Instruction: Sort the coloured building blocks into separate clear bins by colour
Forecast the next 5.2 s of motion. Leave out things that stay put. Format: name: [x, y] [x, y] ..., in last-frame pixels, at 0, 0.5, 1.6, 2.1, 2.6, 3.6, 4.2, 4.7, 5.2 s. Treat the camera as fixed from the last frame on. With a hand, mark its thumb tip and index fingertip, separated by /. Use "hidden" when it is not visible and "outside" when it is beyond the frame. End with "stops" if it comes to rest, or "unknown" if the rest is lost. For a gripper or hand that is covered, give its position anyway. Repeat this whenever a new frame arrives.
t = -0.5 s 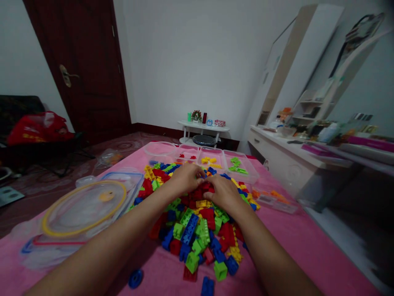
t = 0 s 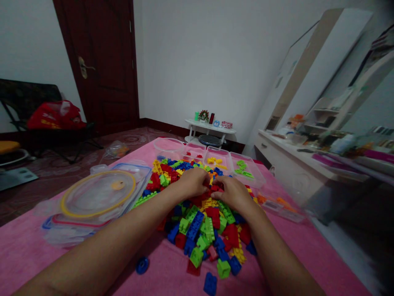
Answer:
bunch of red blocks: [215, 187] [224, 184] [223, 171] [206, 161] [195, 155] [195, 155] [195, 155] [195, 155] hidden
bunch of blue blocks: [195, 229] [195, 229] [195, 229] [195, 229] [195, 229] [220, 170] [225, 171] [241, 168] [221, 172]
left hand: [206, 189]/[208, 186] [194, 192]/[199, 188] [213, 161]/[214, 174] unknown
right hand: [212, 194]/[213, 186] [221, 190]/[217, 182] [214, 173]/[216, 166] [228, 161]/[228, 158] [223, 167]/[222, 163] [215, 173]/[215, 166] [219, 171]/[219, 169] [235, 165]/[235, 165] [216, 170]/[215, 171]

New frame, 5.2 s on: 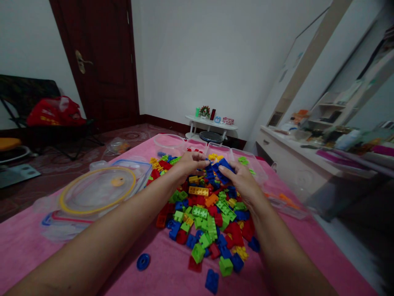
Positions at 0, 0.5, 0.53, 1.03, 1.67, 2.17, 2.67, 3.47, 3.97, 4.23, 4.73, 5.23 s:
bunch of blue blocks: [223, 169] [223, 166] [221, 167] [213, 170] [171, 130] [169, 152] stops
bunch of green blocks: hidden hidden hidden hidden hidden hidden [170, 164] [180, 160] [179, 166] [212, 156] [216, 164] [215, 164]
left hand: [214, 163]/[209, 162] [207, 154]/[218, 170] [206, 153]/[219, 170] [212, 156]/[219, 165] [179, 127]/[175, 126] [170, 148]/[163, 149] [171, 165]/[171, 164] [178, 163]/[177, 164] [173, 172]/[173, 169] [211, 164]/[214, 162] [218, 168]/[216, 166] [214, 172]/[215, 176]
right hand: [218, 167]/[217, 168] [222, 160]/[219, 155] [222, 160]/[219, 155] [219, 164]/[215, 155] [227, 161]/[225, 154] [223, 164]/[220, 160] [221, 166]/[216, 164] [218, 167]/[213, 165] [215, 169]/[210, 168] [216, 166]/[215, 157] [224, 167]/[223, 168] [211, 175]/[215, 165]

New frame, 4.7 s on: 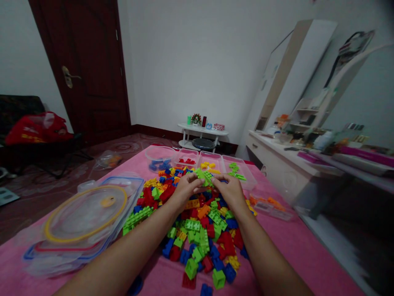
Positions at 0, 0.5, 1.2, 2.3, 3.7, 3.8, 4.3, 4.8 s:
bunch of green blocks: [204, 177] [203, 177] [238, 155] [226, 166] hidden hidden hidden hidden
green block: [217, 217] [217, 217] [217, 217] [213, 212] [220, 164] [220, 164] hidden hidden
left hand: [206, 180]/[205, 178] [204, 183]/[205, 187] [203, 190]/[208, 186] [204, 191]/[209, 189] [189, 173]/[194, 172] [191, 174]/[196, 173] [202, 186]/[210, 184] [205, 188]/[213, 186]
right hand: [213, 178]/[213, 179] [201, 187]/[205, 176] [234, 159]/[239, 156] [219, 220]/[214, 211] [195, 174]/[192, 170] [194, 176]/[192, 173] [188, 173]/[185, 170] [195, 176]/[191, 171]

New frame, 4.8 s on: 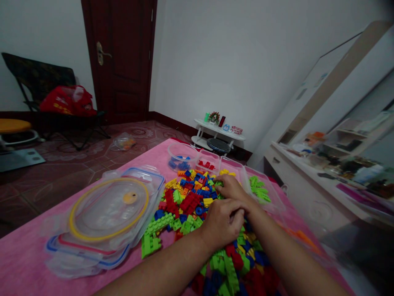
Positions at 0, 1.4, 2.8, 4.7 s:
left hand: [241, 212]/[250, 212] [230, 189]/[234, 188] [185, 145]/[185, 140] unknown
right hand: [218, 186]/[213, 179] [230, 189]/[225, 189] outside/[136, 265] [231, 205]/[228, 189]

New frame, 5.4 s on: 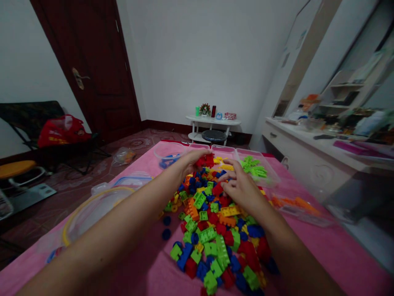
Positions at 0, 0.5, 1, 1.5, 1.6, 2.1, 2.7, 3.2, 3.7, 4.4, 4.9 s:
bunch of red blocks: [206, 161] [198, 156] [198, 156] [198, 156] [198, 156] [198, 156] [198, 156] [198, 156] [198, 156] hidden hidden
bunch of green blocks: [199, 200] [199, 200] [205, 194] [210, 178] [209, 176] [214, 183] [214, 178] [247, 169] [253, 169] [253, 169] hidden
left hand: [213, 152]/[213, 158] [205, 146]/[201, 144] [206, 206]/[205, 190] [210, 184]/[209, 176] [212, 178]/[211, 172] [214, 188]/[217, 167] [213, 176]/[217, 158] [215, 183]/[221, 169] [222, 207]/[228, 206] [197, 220]/[211, 219] [169, 192]/[170, 187]
right hand: [225, 185]/[220, 162] [230, 185]/[222, 181] [214, 197]/[205, 182] [215, 184]/[212, 175] [213, 182]/[211, 174] [210, 182]/[213, 176] [219, 175]/[216, 174] [242, 165]/[246, 164] [253, 150]/[249, 151] [220, 194]/[220, 189] [227, 195]/[227, 190]

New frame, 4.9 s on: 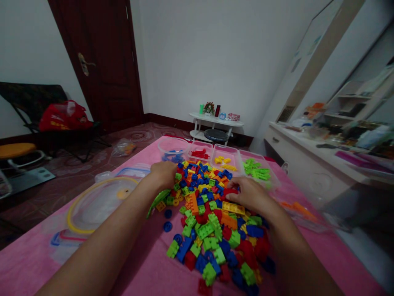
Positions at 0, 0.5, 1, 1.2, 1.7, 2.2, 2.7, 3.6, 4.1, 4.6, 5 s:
bunch of red blocks: [230, 193] [228, 190] [220, 177] [222, 177] [217, 177] [209, 140] [206, 155] stops
bunch of yellow blocks: hidden hidden hidden hidden hidden hidden hidden [254, 181] [253, 197] [243, 188] [233, 180]
left hand: [172, 187]/[173, 182] [196, 181]/[201, 178] [210, 185]/[216, 180] [210, 184]/[219, 172] [222, 180]/[218, 181] [214, 142]/[211, 145] [211, 157]/[212, 154] [234, 220]/[237, 204] [220, 207]/[224, 211] [227, 204]/[231, 194] [226, 185]/[229, 179]
right hand: [228, 195]/[229, 189] [227, 194]/[224, 189] [215, 180]/[211, 171] [217, 177]/[213, 173] [217, 187]/[214, 165] [237, 170]/[240, 153] [234, 177]/[229, 169] [251, 183]/[255, 182] [258, 207]/[254, 199] unknown

